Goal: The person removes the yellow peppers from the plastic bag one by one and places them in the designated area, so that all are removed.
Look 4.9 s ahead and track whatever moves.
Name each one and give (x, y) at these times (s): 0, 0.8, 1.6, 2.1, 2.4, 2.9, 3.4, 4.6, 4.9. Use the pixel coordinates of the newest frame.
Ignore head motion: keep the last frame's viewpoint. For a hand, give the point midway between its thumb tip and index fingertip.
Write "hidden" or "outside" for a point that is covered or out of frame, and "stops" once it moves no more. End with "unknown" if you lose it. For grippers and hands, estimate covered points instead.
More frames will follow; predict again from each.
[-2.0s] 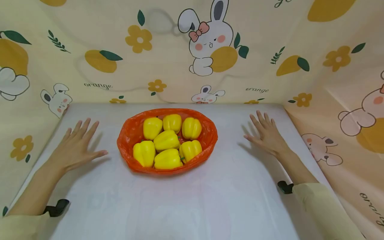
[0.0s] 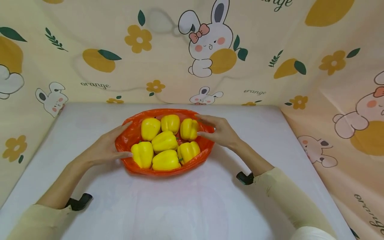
yellow bell pepper: (189, 129) (189, 130) (189, 129) (191, 130) (192, 128) (201, 119) (211, 115) (229, 114) (228, 114)
right hand: (200, 125) (193, 126) (192, 127) (193, 128) (194, 125) (204, 117) (214, 113) (233, 111) (232, 112)

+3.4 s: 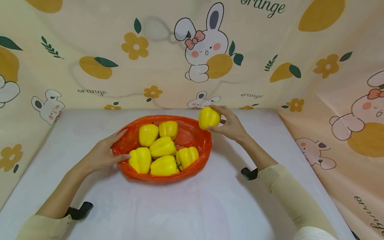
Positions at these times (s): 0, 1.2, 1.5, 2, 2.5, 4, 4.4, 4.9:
yellow bell pepper: (209, 119) (227, 117) stops
right hand: (211, 117) (230, 115) (229, 115) (228, 114) (231, 113) (226, 113) (217, 122) (206, 133)

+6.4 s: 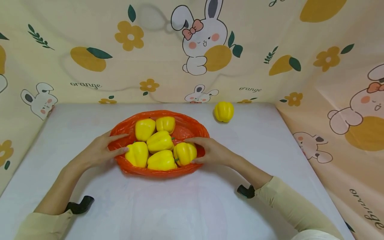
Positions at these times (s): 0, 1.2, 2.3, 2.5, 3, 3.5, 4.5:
yellow bell pepper: (185, 153) (190, 138) (213, 114) (218, 110) (230, 104) (238, 104) (242, 108)
right hand: (191, 152) (195, 138) (218, 113) (224, 109) (235, 104) (244, 102) (247, 107)

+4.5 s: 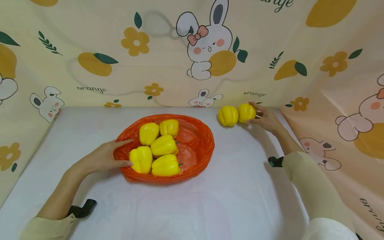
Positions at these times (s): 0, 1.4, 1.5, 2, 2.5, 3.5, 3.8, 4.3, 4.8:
right hand: (252, 111) (250, 111) (250, 110) (246, 106) (227, 108) (187, 126) (180, 127) (175, 126) (175, 124)

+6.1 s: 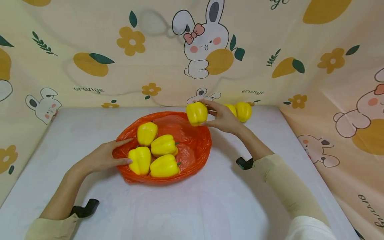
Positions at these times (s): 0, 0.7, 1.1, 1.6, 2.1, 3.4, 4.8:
yellow bell pepper: (197, 113) (212, 113) (212, 113) (210, 112) stops
right hand: (203, 112) (218, 113) (218, 112) (216, 111) (213, 114) (217, 109) (178, 134)

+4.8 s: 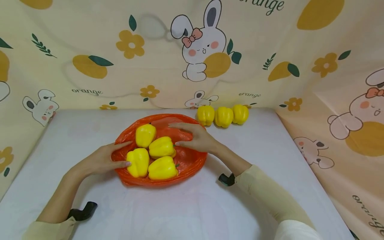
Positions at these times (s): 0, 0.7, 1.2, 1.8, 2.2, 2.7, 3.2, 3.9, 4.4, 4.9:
yellow bell pepper: (161, 147) (160, 148) (164, 148) (168, 142) (178, 132) (191, 126) (202, 124) (211, 127) (213, 133) (213, 133)
left hand: (136, 153) (136, 153) (135, 153) (134, 152) (135, 153) (133, 152) (129, 151) (127, 152) (130, 151) (130, 151)
right hand: (176, 135) (166, 145) (166, 147) (171, 139) (181, 130) (195, 124) (206, 121) (215, 124) (216, 130) (215, 130)

